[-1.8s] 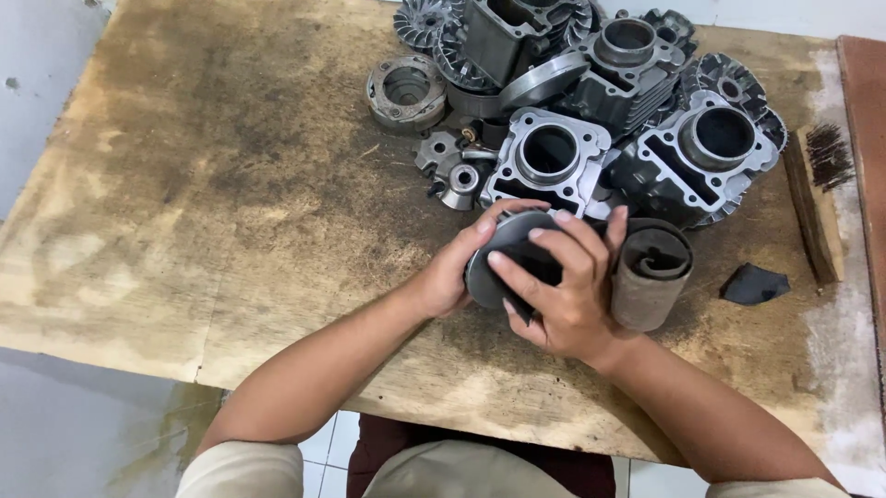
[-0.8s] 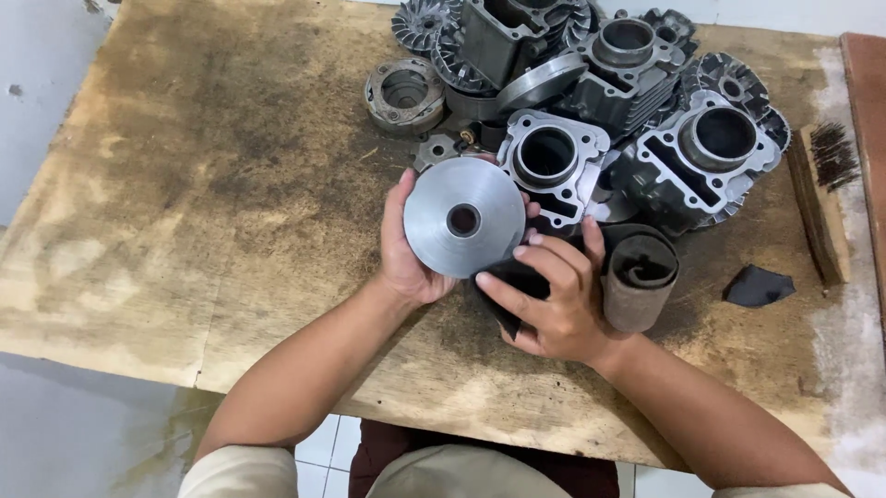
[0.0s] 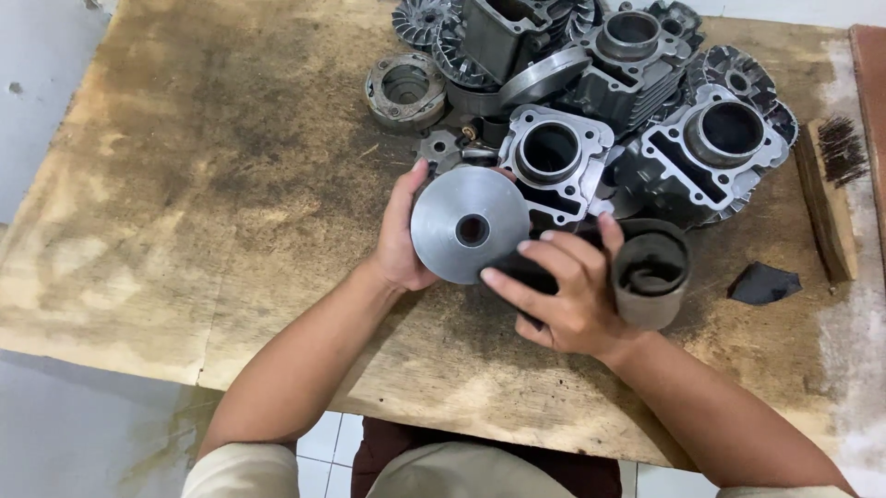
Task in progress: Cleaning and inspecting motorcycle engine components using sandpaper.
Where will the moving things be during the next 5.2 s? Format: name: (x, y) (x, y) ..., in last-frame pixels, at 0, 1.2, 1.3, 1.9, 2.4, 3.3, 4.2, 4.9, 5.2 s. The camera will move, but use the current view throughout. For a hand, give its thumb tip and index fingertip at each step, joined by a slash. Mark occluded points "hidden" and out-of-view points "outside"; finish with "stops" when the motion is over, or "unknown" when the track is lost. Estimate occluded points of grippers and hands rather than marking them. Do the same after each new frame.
round finned metal pulley disc: (471, 225) (468, 238) (466, 235) (475, 266) (482, 269) (489, 278) (485, 285) stops
roll of sandpaper: (648, 278) (640, 256) (650, 250) (663, 250) (677, 252) (653, 266) (656, 267) (642, 256) (634, 266)
left hand: (416, 158)/(499, 166) (439, 172)/(496, 190) (437, 165)/(501, 191) (467, 201)/(502, 216) (467, 195)/(521, 226) (490, 201)/(523, 229) (493, 220)/(520, 235) (507, 226)/(530, 243) (507, 230)/(530, 249)
right hand: (511, 314)/(484, 278) (523, 322)/(493, 291) (521, 310)/(495, 282) (534, 276)/(504, 255) (529, 268)/(511, 227) (500, 300)/(478, 268) (509, 289)/(486, 253) (520, 295)/(488, 268) (512, 305)/(480, 277)

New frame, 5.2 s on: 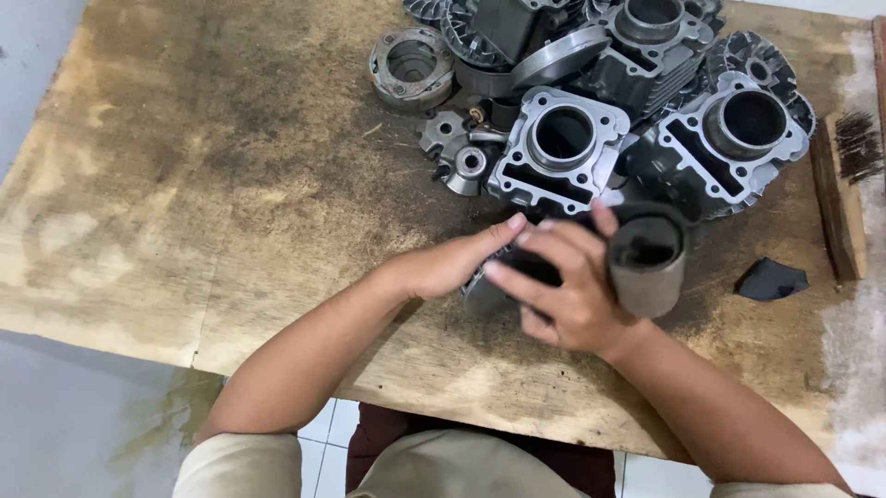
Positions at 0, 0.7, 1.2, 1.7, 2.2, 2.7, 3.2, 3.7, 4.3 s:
round finned metal pulley disc: (489, 281) (502, 266) (499, 259) (480, 238) (470, 214) (476, 206) (480, 193) (518, 241) (519, 246)
roll of sandpaper: (647, 261) (677, 254) (679, 249) (686, 254) (641, 266) (667, 226) (662, 232) (644, 253) (663, 256)
left hand: (514, 219)/(535, 238) (505, 217)/(549, 222) (480, 207)/(544, 216) (443, 170)/(533, 185) (422, 142)/(512, 148) (436, 140)/(485, 157) (418, 127)/(486, 140) (495, 206)/(549, 177) (513, 209)/(558, 183)
right hand: (516, 298)/(483, 268) (545, 269)/(525, 225) (551, 266)/(539, 215) (539, 275)/(525, 241) (513, 326)/(474, 297) (527, 282)/(500, 253) (525, 273)/(501, 240) (507, 299)/(484, 278) (511, 314)/(487, 294)

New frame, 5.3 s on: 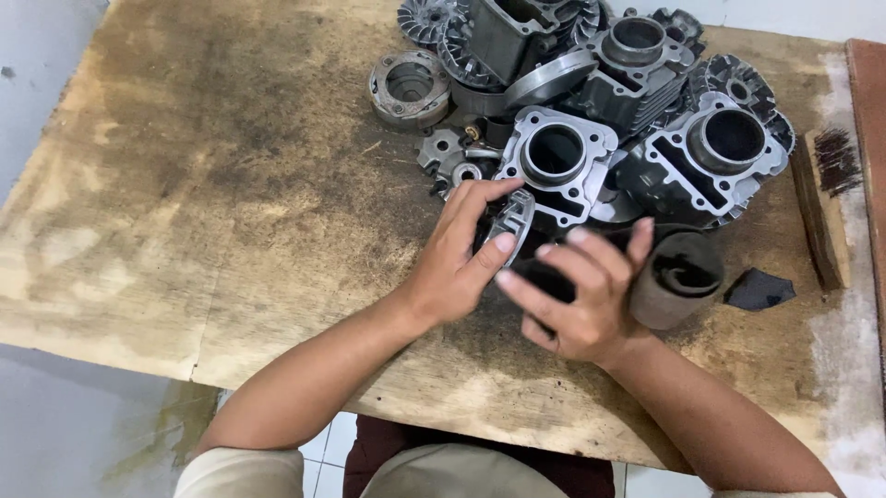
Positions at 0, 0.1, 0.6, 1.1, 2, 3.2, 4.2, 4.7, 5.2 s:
round finned metal pulley disc: (507, 235) (506, 234) (507, 239) (504, 242) (504, 247) (500, 263) (503, 263) (502, 267) (504, 271)
roll of sandpaper: (676, 278) (666, 283) (676, 274) (686, 273) (691, 275) (650, 236) (646, 249) (649, 216) (667, 207)
left hand: (508, 238)/(518, 184) (507, 240)/(518, 182) (497, 263)/(522, 187) (497, 293)/(524, 196) (496, 302)/(525, 208) (482, 298)/(533, 227) (494, 297)/(538, 226) (489, 306)/(534, 230) (488, 320)/(530, 238)
right hand: (520, 308)/(496, 275) (517, 312)/(493, 289) (525, 303)/(507, 272) (537, 291)/(517, 260) (542, 289)/(520, 256) (521, 299)/(498, 306) (531, 309)/(507, 302) (548, 295)/(522, 288) (565, 280)/(542, 271)

